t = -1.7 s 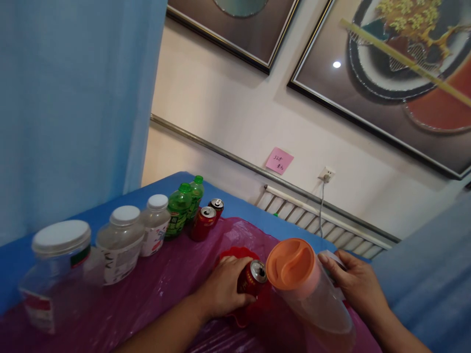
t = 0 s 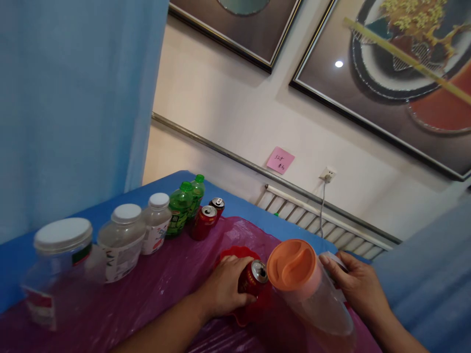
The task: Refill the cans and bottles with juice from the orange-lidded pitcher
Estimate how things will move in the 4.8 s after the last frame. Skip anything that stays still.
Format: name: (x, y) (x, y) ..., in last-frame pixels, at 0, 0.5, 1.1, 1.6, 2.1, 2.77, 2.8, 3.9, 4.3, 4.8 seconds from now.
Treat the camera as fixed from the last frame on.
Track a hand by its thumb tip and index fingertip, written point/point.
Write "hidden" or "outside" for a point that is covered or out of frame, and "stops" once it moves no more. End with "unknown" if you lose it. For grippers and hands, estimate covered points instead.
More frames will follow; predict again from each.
right hand: (320, 257)/(332, 277) (321, 257)/(333, 278) (321, 259)/(335, 280) (321, 259)/(336, 280) (322, 259)/(336, 280) (322, 260)/(335, 280) (322, 260)/(336, 280) (323, 262)/(337, 282) (323, 263)/(339, 284) (323, 262)/(340, 285)

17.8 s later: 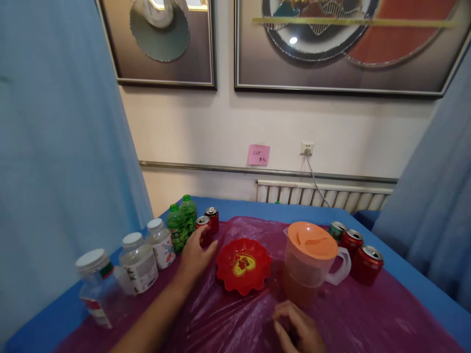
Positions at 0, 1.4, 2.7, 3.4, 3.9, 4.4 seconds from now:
clear pitcher with orange lid: (306, 265) (306, 265) (306, 265) (305, 260) (296, 259) (288, 244)
red drink can: (204, 230) (253, 270) (244, 237) (242, 245) (243, 246) (244, 251)
left hand: (214, 240)/(208, 226) (265, 284)/(251, 249) (250, 249)/(242, 225) (244, 254)/(239, 237) (246, 259)/(242, 239) (246, 266)/(245, 243)
right hand: (276, 324)/(274, 324) (251, 288)/(262, 257) (337, 294)/(338, 277) (340, 249)/(335, 262) (321, 231)/(329, 248) (294, 211)/(312, 222)

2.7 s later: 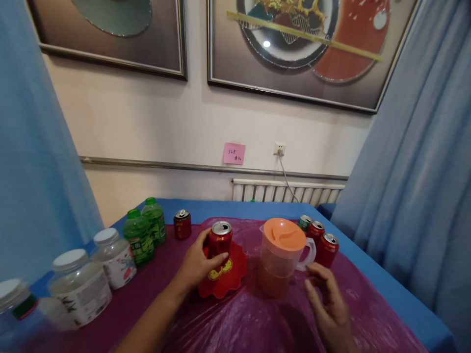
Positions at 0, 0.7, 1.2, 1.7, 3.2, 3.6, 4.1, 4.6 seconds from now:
clear pitcher with orange lid: (280, 258) (280, 257) (272, 258) (264, 244) (259, 248) stops
red drink can: (220, 242) (217, 251) (219, 252) (220, 257) stops
left hand: (226, 254)/(218, 230) (220, 261)/(214, 243) (221, 265)/(218, 244) (222, 273)/(221, 249) (225, 280)/(222, 257) stops
right hand: (307, 285)/(307, 268) (309, 243)/(305, 256) (293, 229)/(300, 243) (269, 211)/(285, 221) (253, 216)/(271, 222) stops

